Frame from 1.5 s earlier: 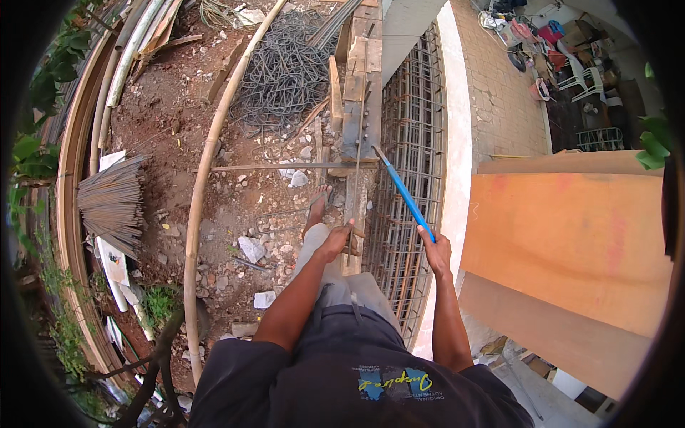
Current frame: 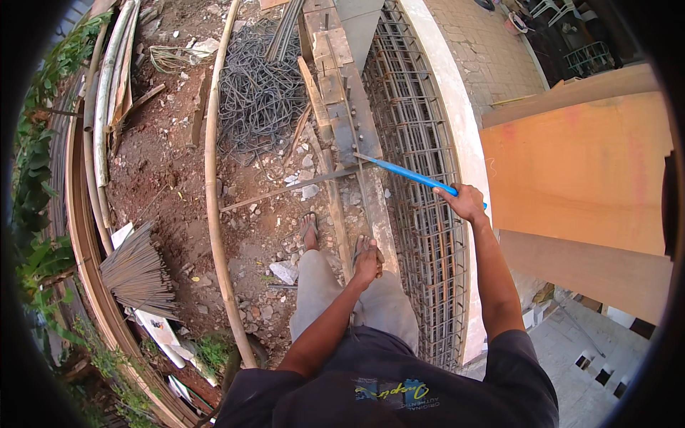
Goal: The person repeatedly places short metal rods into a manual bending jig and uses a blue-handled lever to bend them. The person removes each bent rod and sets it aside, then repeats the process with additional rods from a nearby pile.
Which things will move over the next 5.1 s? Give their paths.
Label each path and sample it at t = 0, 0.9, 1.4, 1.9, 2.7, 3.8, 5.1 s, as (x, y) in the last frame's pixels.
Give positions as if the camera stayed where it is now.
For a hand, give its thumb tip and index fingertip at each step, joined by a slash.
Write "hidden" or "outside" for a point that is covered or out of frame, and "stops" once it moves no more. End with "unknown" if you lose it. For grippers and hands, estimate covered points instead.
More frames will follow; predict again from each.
blue-handled bending lever: (417, 178) (381, 213) (374, 215) (373, 214) (332, 222) (447, 178) (401, 195)
short steel rebar rod: (358, 160) (352, 158) (350, 154) (356, 153) (361, 163) (299, 110) (358, 124)
left hand: (373, 240)/(380, 258) (304, 231)/(299, 251) (297, 230)/(289, 237) (276, 215)/(283, 203) (256, 146)/(263, 149) (149, 203)/(160, 180) (280, 132)/(284, 132)
right hand: (436, 192)/(455, 202) (391, 239)/(398, 257) (388, 243)/(389, 261) (385, 249)/(387, 268) (305, 249)/(299, 266) (417, 218)/(427, 196) (385, 217)/(391, 221)

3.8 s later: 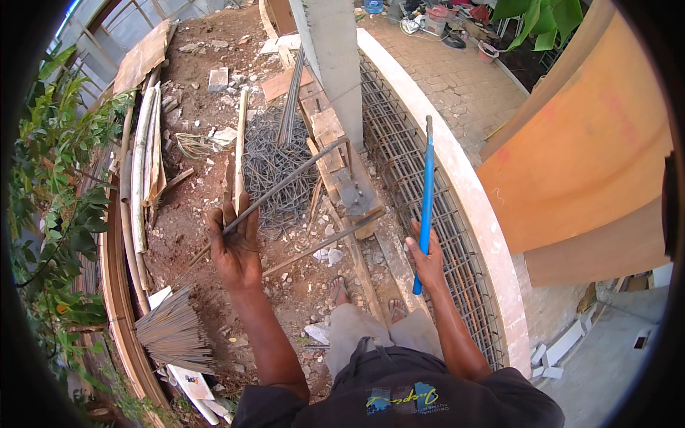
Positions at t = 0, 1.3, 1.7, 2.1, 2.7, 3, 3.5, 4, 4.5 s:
blue-handled bending lever: (427, 203) (404, 234) (407, 232) (405, 216) (409, 226) (410, 227) (387, 255) (386, 252) (386, 247)
short steel rebar rod: (300, 169) (360, 185) (356, 187) stops
left hand: (206, 227)/(215, 210) (298, 200)/(302, 200) (294, 202)/(297, 203) (291, 202)/(293, 203) (333, 229)/(345, 238) (378, 258)/(385, 278) (340, 256)/(335, 272) (337, 251)/(331, 273) (338, 251)/(336, 260)
right hand: (409, 241)/(416, 223) (393, 255)/(400, 259) (433, 244)/(447, 258) (433, 212)/(456, 219) (434, 231)/(449, 238) (433, 233)/(448, 238) (395, 278)/(404, 298) (397, 273)/(404, 290) (402, 270)/(412, 284)

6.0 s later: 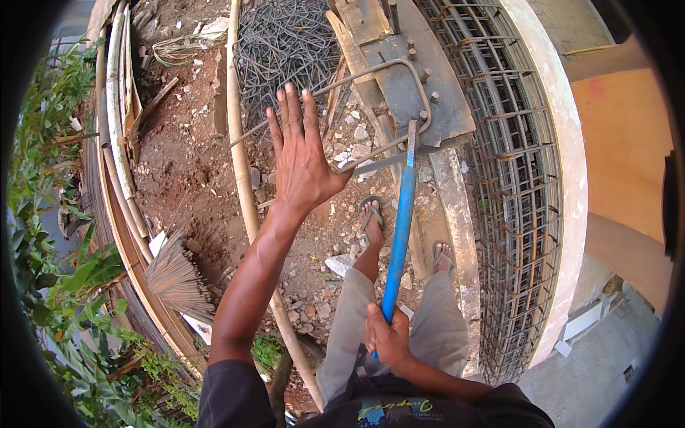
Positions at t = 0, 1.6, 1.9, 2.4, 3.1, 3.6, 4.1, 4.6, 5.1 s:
blue-handled bending lever: (401, 235) (574, 207) (494, 203) (523, 142) (487, 200) (463, 214) (447, 219) (498, 201) (549, 208)
short steel rebar rod: (418, 86) outside (355, 48) (402, 42) (430, 101) (431, 101) (414, 64) (431, 98) (408, 40)
left hand: (349, 162)/(312, 93) (267, 117)/(333, 112) (364, 93)/(396, 83) outside (446, 50)/(431, 52) (440, 42)/(406, 51) (411, 47)/(382, 61) (447, 39)/(415, 52) outside/(431, 22)
right hand: (369, 308)/(371, 321) (486, 295)/(491, 244) (395, 298)/(391, 283) (480, 203)/(473, 224) (454, 245)/(452, 259) (427, 263)/(429, 277) (406, 263)/(400, 280) (475, 251)/(458, 236) (508, 268)/(498, 284)

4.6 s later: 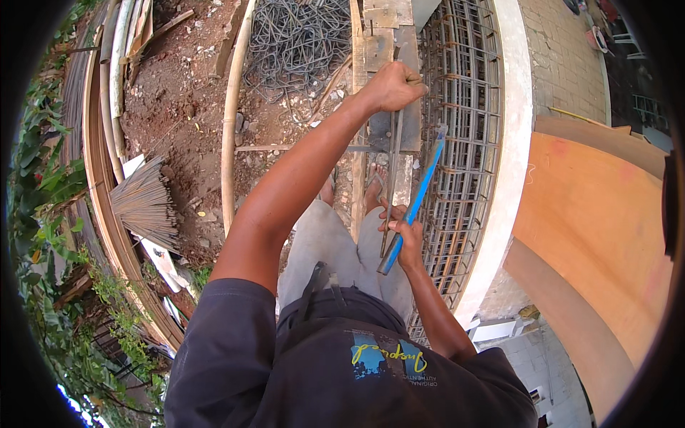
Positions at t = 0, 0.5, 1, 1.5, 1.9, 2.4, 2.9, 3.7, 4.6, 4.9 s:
blue-handled bending lever: (418, 198) (446, 212) (424, 162) (445, 175) (444, 187) (437, 183) (443, 180) (441, 181) (410, 205) (404, 203)
short steel rebar rod: (397, 123) (397, 84) (389, 64) (391, 63) (390, 64) (387, 61) (388, 58) (393, 67) (393, 70) (387, 72)
left hand: (423, 91)/(398, 94) (437, 78)/(413, 88) (351, 39)/(350, 48) (367, 35)/(363, 49) (362, 35)/(359, 46) (361, 36)/(357, 46) (361, 35)/(357, 48) (365, 30)/(358, 48) (367, 31)/(362, 47) (363, 27)/(357, 40)
right hand: (394, 223)/(387, 212) (410, 238)/(403, 246) (394, 182)/(402, 170) (439, 227)/(439, 228) (471, 213)/(480, 218) (462, 205)/(470, 208) (469, 207)/(478, 210) (462, 210)/(479, 227) (417, 251)/(422, 267) (409, 254)/(418, 267)

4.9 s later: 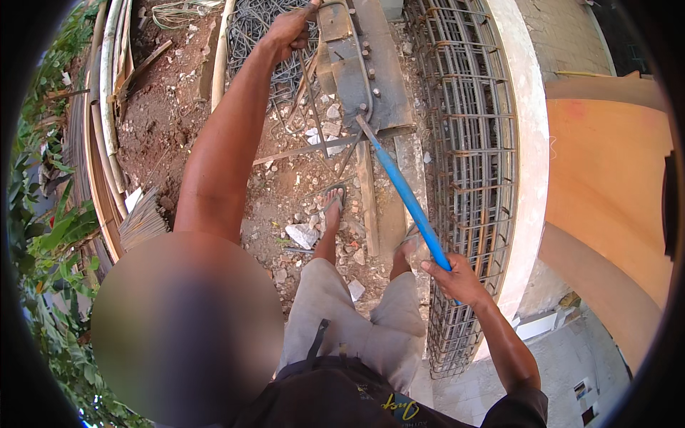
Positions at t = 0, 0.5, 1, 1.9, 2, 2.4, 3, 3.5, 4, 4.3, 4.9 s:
blue-handled bending lever: (409, 199) (379, 203) (332, 207) (370, 209) (371, 223) (401, 256) (397, 253) (401, 266) (417, 232) (458, 188) (453, 172)
short steel rebar rod: (359, 45) (352, 70) (354, 83) (362, 43) (356, 40) (283, 88) (303, 98) (334, 106) (336, 97) (327, 102) (316, 103)
left hand: (317, 1)/(315, 18) (307, 2)/(294, 24) (309, 1)/(303, 19) (318, 4)/(324, 25) outside/(323, 15) (213, 103)/(236, 89) (237, 128)/(259, 112) (274, 129)/(290, 119) (283, 75)/(283, 85) (280, 81)/(277, 92) (273, 81)/(267, 95)
right hand: (423, 265)/(438, 279) (398, 276)/(407, 288) (319, 260)/(332, 277) (348, 276)/(355, 292) (349, 287)/(355, 300) (369, 303)/(369, 314) (369, 308)/(370, 322) (372, 315)/(374, 325) (422, 298)/(431, 309) (495, 237)/(508, 251) (496, 209)/(512, 222)

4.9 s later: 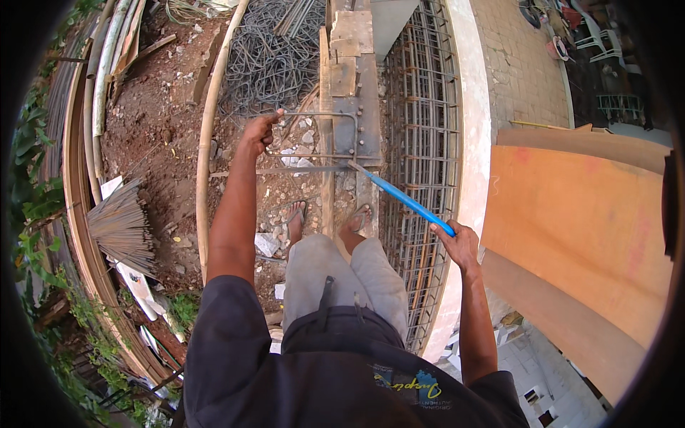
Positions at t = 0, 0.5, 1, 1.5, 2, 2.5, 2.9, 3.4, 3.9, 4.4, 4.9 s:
blue-handled bending lever: (405, 199) (403, 197) (370, 216) (353, 217) (320, 216) (316, 199) (399, 223) (360, 271) (354, 277) (374, 243) (410, 196)
short steel rebar rod: (310, 135) (314, 131) (321, 132) (309, 129) (310, 129) (313, 132) (329, 160) (315, 118) (346, 115) (349, 115) (335, 113)
left hand: (281, 110)/(273, 120) (293, 109)/(280, 121) (296, 109)/(283, 120) (286, 108)/(275, 120) (286, 105)/(274, 117) (287, 111)/(276, 123) (303, 140)/(287, 156) (320, 94)/(314, 95) (337, 67)/(324, 68) (339, 64)/(331, 75) (329, 63)/(321, 73)
right hand: (433, 226)/(446, 237) (430, 227)/(447, 243) (374, 255)/(381, 270) (356, 270)/(366, 283) (311, 261)/(319, 275) (294, 237)/(295, 249) (365, 266)/(363, 284) (332, 291)/(329, 301) (329, 296)/(329, 309) (376, 282)/(380, 300) (442, 218)/(455, 226)

